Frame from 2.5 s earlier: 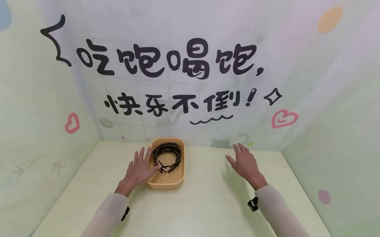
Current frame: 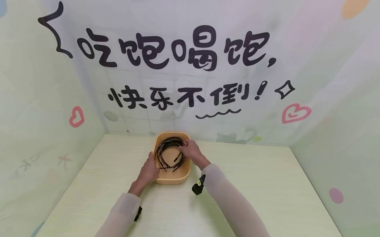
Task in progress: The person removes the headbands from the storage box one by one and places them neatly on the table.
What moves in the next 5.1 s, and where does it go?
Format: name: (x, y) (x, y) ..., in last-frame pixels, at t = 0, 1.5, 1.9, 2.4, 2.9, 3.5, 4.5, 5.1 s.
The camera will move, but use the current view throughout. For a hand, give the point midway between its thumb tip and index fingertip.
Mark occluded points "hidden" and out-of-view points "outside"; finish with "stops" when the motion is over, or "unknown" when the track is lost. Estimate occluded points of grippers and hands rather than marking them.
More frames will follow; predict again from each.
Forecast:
black wavy toothed headband: (170, 151) (173, 137) (175, 129) (180, 129) (188, 135) (202, 140) (205, 153) (205, 153)
right hand: (175, 145) (181, 139) (183, 133) (188, 129) (196, 133) (209, 138) (211, 149) (212, 150)

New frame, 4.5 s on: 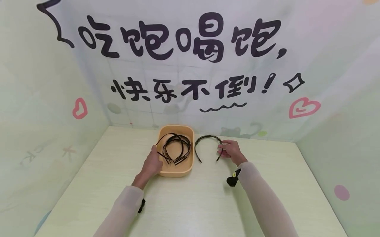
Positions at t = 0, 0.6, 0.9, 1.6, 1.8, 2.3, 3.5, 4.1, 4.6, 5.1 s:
right hand: (215, 144) (216, 145) (215, 146) (211, 139) (199, 138) (181, 138) (172, 143) (172, 143) (177, 137) (180, 136)

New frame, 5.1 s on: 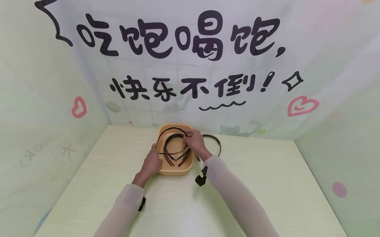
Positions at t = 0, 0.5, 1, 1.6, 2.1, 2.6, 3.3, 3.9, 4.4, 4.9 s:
thin black headband: (173, 141) (194, 140) (216, 144) (231, 144) (236, 148) stops
right hand: (180, 134) (195, 133) (214, 134) (228, 135) (232, 137) (231, 139) (232, 139) (221, 132) (194, 136) (179, 136)

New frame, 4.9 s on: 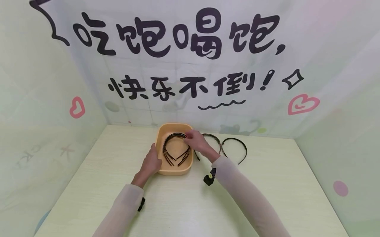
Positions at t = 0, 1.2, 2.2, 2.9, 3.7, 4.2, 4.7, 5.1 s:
black comb-toothed headband: (177, 147) (175, 148) (171, 152) (174, 152) (178, 142) (179, 135) (178, 129) (177, 126)
right hand: (179, 136) (175, 143) (173, 142) (175, 142) (181, 133) (185, 130) (186, 123) (185, 120)

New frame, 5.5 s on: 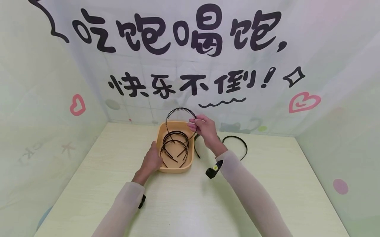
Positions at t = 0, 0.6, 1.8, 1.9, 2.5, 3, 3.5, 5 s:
black comb-toothed headband: (181, 123) (208, 127) (242, 138) (244, 138) (254, 145) (260, 146) stops
right hand: (190, 118) (212, 120) (246, 132) (248, 133) (258, 139) (263, 141) (264, 140) (264, 135)

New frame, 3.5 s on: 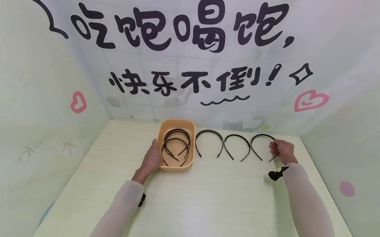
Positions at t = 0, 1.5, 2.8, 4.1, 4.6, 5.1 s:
right hand: (268, 140) (268, 134) (214, 134) (173, 142) (171, 145) (169, 145)

